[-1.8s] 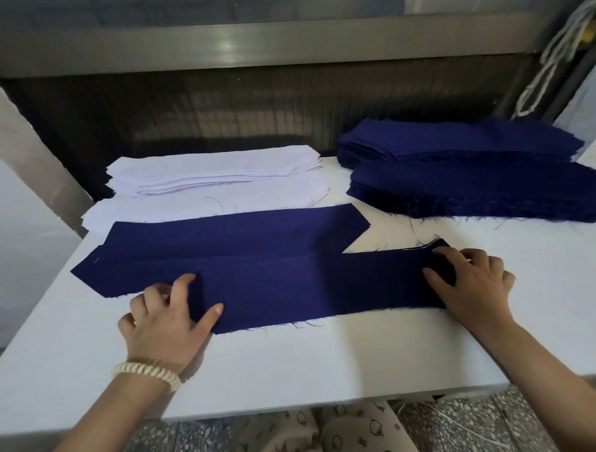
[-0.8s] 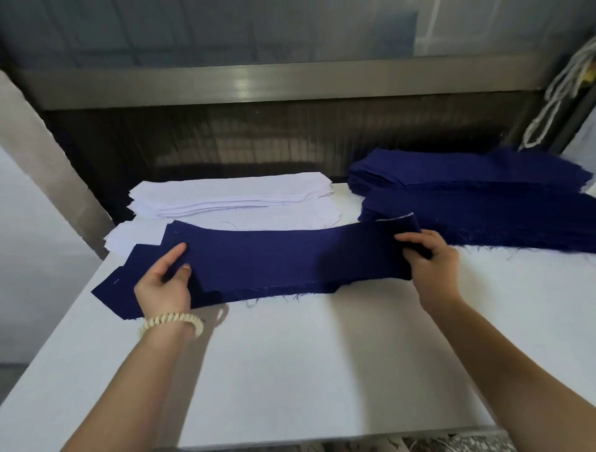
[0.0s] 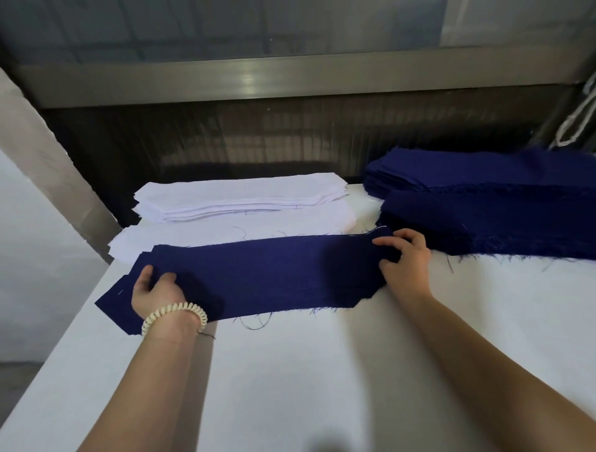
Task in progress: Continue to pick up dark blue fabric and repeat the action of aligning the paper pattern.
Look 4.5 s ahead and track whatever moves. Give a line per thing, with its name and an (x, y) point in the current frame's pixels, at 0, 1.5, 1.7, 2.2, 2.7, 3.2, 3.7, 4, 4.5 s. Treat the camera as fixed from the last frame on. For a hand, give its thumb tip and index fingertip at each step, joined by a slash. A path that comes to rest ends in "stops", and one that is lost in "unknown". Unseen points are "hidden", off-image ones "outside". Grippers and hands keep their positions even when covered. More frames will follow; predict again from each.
dark blue fabric piece: hidden (538, 207) (542, 207) (548, 204) (468, 232) (384, 282) (370, 324) (365, 327) (376, 342)
left hand: (171, 275)/(151, 264) (405, 205)/(408, 199) (405, 203)/(411, 201) (408, 198)/(410, 197) (347, 214)/(350, 227) (257, 269)/(261, 263) (227, 314)/(234, 290) (237, 309)/(219, 287) (256, 257)/(233, 240)
right hand: (387, 262)/(373, 241) (430, 210)/(425, 210) (431, 210)/(424, 207) (437, 207)/(433, 196) (429, 277)/(418, 245) (375, 293)/(357, 255) (342, 315)/(333, 278) (343, 295)/(341, 257) (316, 242)/(317, 216)

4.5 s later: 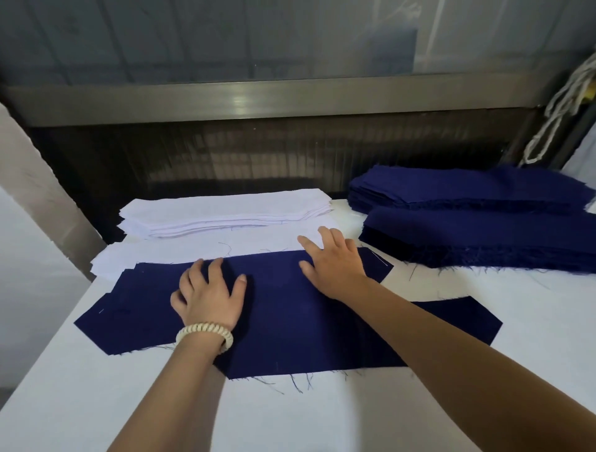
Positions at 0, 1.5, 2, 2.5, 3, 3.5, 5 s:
white pattern piece: (223, 244) (279, 261) (311, 310) (327, 330) (337, 334) (339, 333) (344, 342)
left hand: (240, 273)/(217, 256) (205, 268)/(225, 257) (231, 336)/(258, 330) (237, 359)/(262, 356) (231, 355)/(258, 346) (211, 355)/(235, 339) (225, 262)/(218, 250)
right hand: (300, 257)/(301, 231) (385, 265)/(373, 246) (438, 324)/(415, 300) (458, 324)/(427, 316) (460, 336)/(437, 326) (457, 336)/(434, 328) (312, 248)/(312, 229)

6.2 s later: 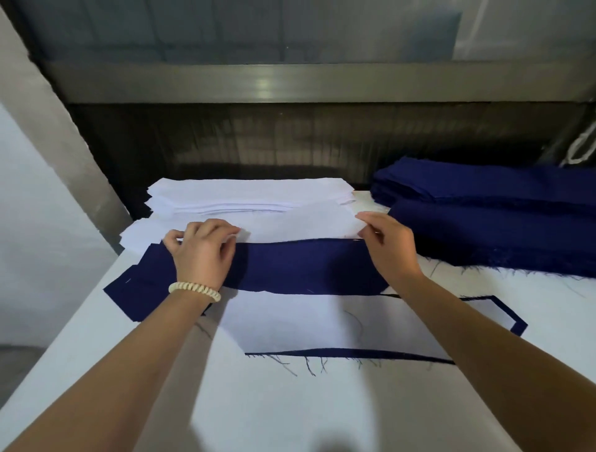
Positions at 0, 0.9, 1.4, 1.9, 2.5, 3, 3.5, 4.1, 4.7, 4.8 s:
white pattern piece: (265, 226) (307, 258) (338, 315) (348, 316) (354, 318) (356, 321) stops
left hand: (231, 235)/(235, 230) (241, 249)/(255, 246) (258, 335)/(272, 315) (220, 321)/(240, 313) (214, 307)/(226, 308) (213, 305)/(228, 307) (208, 314)/(229, 313) (204, 311)/(225, 314) (234, 309)/(242, 307) (246, 300)/(254, 298)
right hand: (368, 227)/(357, 213) (413, 277)/(408, 268) (464, 298)/(448, 299) (474, 307)/(457, 304) (479, 310)/(458, 306) (484, 313)/(462, 308) (490, 321)/(465, 311) (490, 321)/(467, 307) (477, 310)/(459, 297) (468, 298)/(453, 282)

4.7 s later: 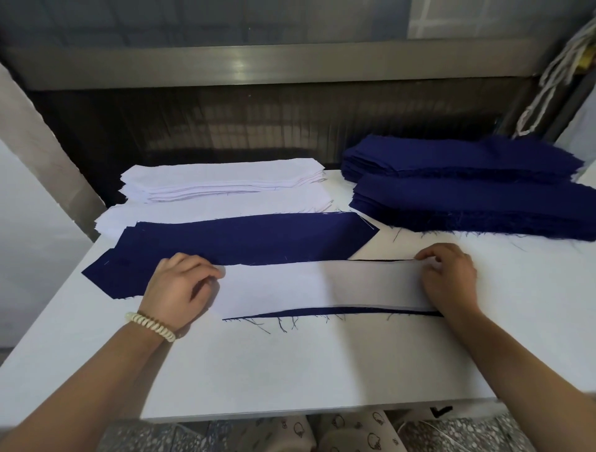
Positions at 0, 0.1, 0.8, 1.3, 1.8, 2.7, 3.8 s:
dark blue fabric piece: (478, 196) (478, 196) (478, 196) (478, 194) (473, 189) (343, 243) (326, 284)
left hand: (209, 279)/(219, 279) (220, 270)/(230, 270) (315, 234)/(322, 222) (321, 234)/(327, 223) (343, 215)/(351, 162) (247, 259)/(249, 246) (203, 284)/(206, 275)
right hand: (432, 267)/(417, 258) (424, 258)/(411, 245) (394, 201)/(393, 190) (407, 190)/(407, 186) (380, 190)/(380, 185) (415, 244)/(406, 233) (451, 300)/(426, 289)

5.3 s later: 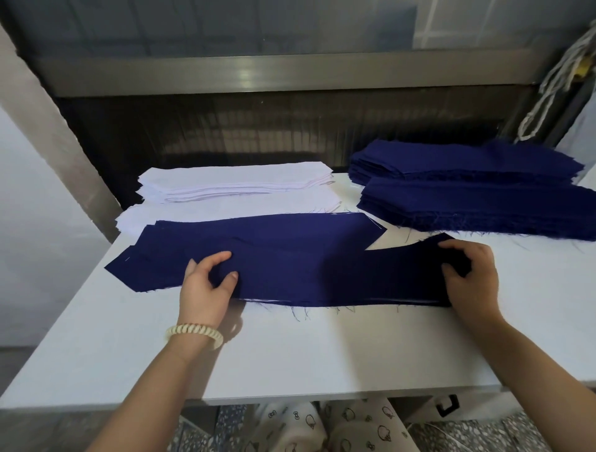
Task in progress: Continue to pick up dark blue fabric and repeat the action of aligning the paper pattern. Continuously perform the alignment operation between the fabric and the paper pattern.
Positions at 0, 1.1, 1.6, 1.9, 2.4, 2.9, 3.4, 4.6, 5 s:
dark blue fabric piece: (333, 276) (260, 224) (254, 233) (253, 234) (260, 232) stops
dark blue fabric piece: (484, 199) (484, 199) (484, 199) (484, 199) (484, 199) (484, 199) (488, 203) (463, 197) (389, 222)
left hand: (231, 271)/(230, 251) (180, 236)/(162, 220) (168, 247)/(146, 236) (167, 244)/(143, 234) (235, 236)/(193, 239) (304, 229)/(274, 217) (352, 209)/(342, 191) (366, 172)/(366, 181) (291, 215)/(291, 202)
right hand: (447, 266)/(440, 243) (363, 220)/(368, 199) (358, 225)/(358, 206) (355, 227)/(354, 207) (372, 223)/(373, 206) (390, 204)/(397, 189) (397, 192)/(398, 192) (421, 211)/(415, 197) (395, 226)/(389, 197)

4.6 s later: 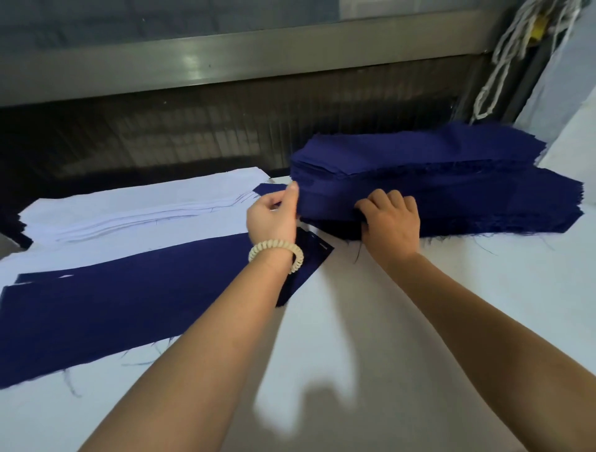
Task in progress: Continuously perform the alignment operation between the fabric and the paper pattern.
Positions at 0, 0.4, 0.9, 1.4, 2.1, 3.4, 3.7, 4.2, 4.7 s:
dark blue fabric piece: (419, 194) (335, 238) (273, 315) (273, 327) (276, 336) stops
white pattern piece: (130, 243) (130, 243) (130, 243) (130, 243) (130, 243) (143, 232) (149, 228) (180, 251) (238, 314)
left hand: (295, 184)/(297, 195) (209, 248)/(206, 233) (132, 326)/(134, 293) (160, 337)/(129, 311) (139, 275)/(118, 261) (129, 257)/(114, 251) (119, 252)/(89, 234) (101, 273)/(119, 256) (118, 343)/(142, 326)
right hand: (371, 220)/(363, 203) (342, 243)/(332, 208) (283, 330)/(267, 289) (278, 329)/(267, 291) (246, 253)/(242, 228) (218, 223)/(216, 193) (216, 218)/(222, 190) (285, 229)/(278, 212) (373, 285)/(345, 276)

